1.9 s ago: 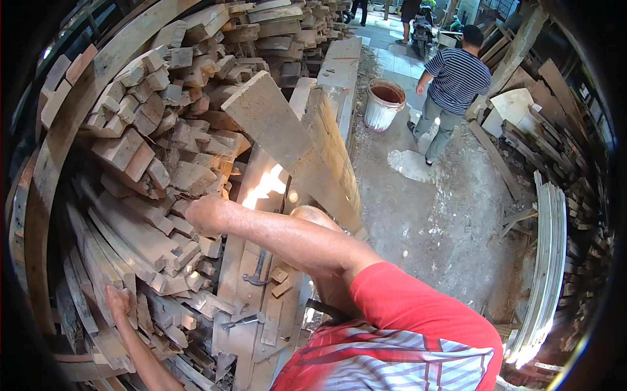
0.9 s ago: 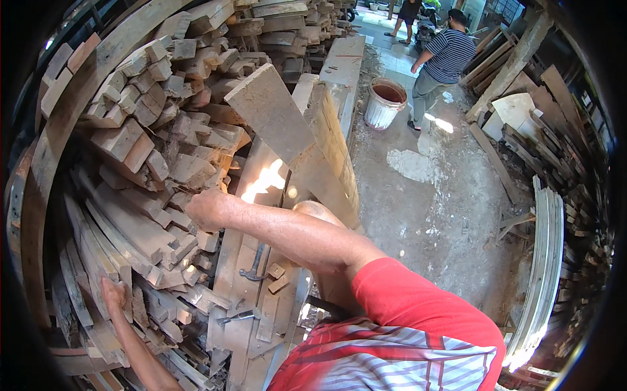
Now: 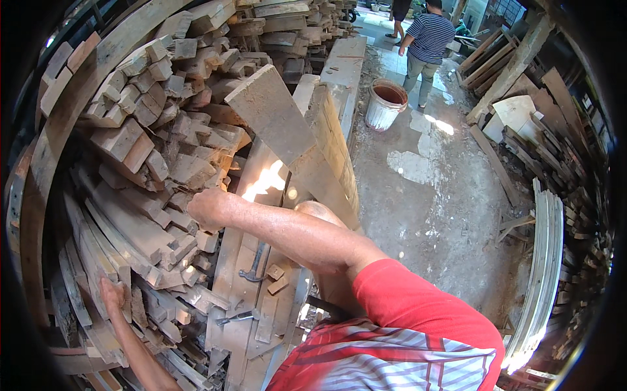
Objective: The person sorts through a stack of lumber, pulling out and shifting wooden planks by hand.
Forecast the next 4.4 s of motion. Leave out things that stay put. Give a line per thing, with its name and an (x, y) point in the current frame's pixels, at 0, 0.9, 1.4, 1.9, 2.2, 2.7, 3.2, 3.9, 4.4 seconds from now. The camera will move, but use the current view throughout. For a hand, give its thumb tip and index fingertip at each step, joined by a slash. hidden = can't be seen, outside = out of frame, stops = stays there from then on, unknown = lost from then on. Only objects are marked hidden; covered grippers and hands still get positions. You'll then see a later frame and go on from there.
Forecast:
wide yellowish wooden plank: (130, 218) (130, 218) (130, 218) (135, 232) (132, 231) (126, 227) (134, 216) stops
right hand: (209, 222)/(209, 217) (211, 224)/(210, 212) (174, 285)/(183, 272) (157, 286)/(164, 283) (157, 288)/(161, 286) (154, 265)/(156, 265) (157, 239)/(160, 237) (178, 242)/(184, 246) (171, 242)/(180, 243)

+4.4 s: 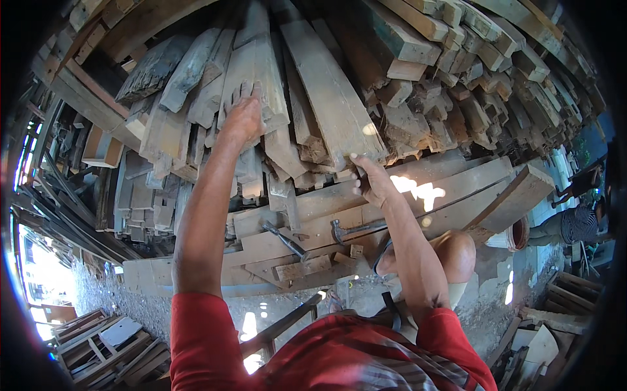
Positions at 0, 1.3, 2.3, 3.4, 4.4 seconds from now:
wide yellowish wooden plank: (331, 93) (333, 142) (328, 137) (322, 127) (331, 144)
left hand: (253, 120)/(251, 80) (286, 132)/(262, 101) (344, 221)/(343, 212) (341, 217)/(342, 207) (363, 246)/(346, 232)
right hand: (353, 156)/(355, 165) (354, 241)/(343, 245) (367, 227)/(373, 225) (359, 212)/(355, 216) (371, 241)/(375, 233)

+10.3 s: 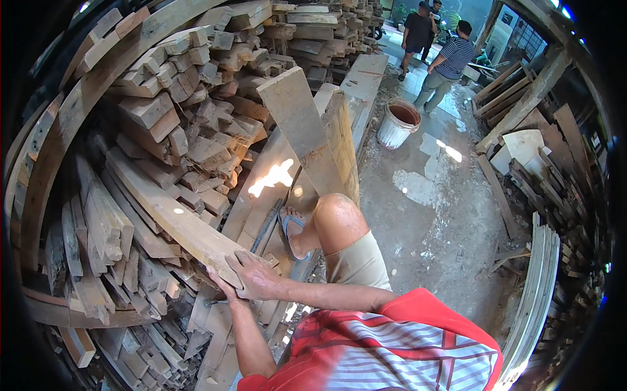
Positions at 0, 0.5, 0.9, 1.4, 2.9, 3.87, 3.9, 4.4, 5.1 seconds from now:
wide yellowish wooden plank: (174, 217) (174, 218) (176, 217) (177, 215) (124, 181) (184, 156) (188, 156) (174, 180) (171, 168)
right hand: (238, 287)/(229, 255) (237, 288)/(229, 256) (237, 287)/(230, 255) (241, 290)/(231, 253) (173, 196)/(166, 164) (246, 195)/(248, 176) (255, 193)/(258, 176) (248, 228)/(251, 208) (234, 202)/(248, 180)

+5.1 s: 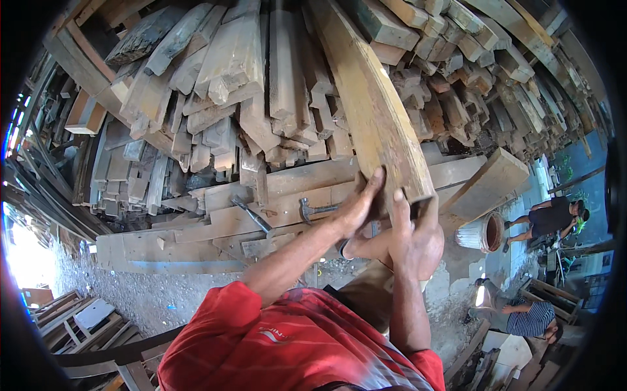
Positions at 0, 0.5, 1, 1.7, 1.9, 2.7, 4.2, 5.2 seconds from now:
wide yellowish wooden plank: (370, 98) (352, 57) (342, 40) (344, 46) stops
wooden beam with yellow edge and tenon: (282, 68) (282, 68) (282, 68) (285, 68) (291, 68) (292, 115) (285, 134) (278, 121)
left hand: (376, 168)/(385, 171) (350, 106)/(359, 116) (296, 135)/(275, 135) (254, 71)/(228, 46) (256, 79)/(237, 54) (256, 73)/(239, 53) (260, 206)/(275, 196) (289, 176)/(268, 123)
right hand: (396, 198)/(419, 192) (368, 90)/(416, 82) (349, 55)/(396, 51) (292, 121)/(308, 121) (284, 126)/(290, 137) (294, 195)/(301, 200) (284, 217)/(305, 204) (256, 227)/(287, 198)

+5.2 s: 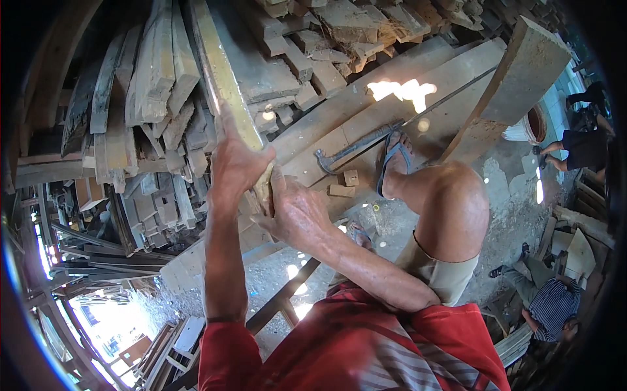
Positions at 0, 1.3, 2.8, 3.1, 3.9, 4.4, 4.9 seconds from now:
wooden beam with yellow edge and tenon: (229, 98) (230, 104) (216, 101) (211, 102) (224, 102) (222, 114) (216, 113)
left hand: (271, 147)/(221, 105) (261, 158)/(213, 112) (263, 160)/(211, 121) (260, 165)/(207, 128) (264, 155)/(213, 117) (263, 162)/(208, 123) (246, 154)/(215, 119)
right hand: (258, 217)/(278, 173) (287, 88)/(302, 91) (271, 52)/(289, 49) (266, 61)/(293, 53) (287, 79)/(309, 86) (284, 88)/(297, 93) (265, 145)/(274, 138)

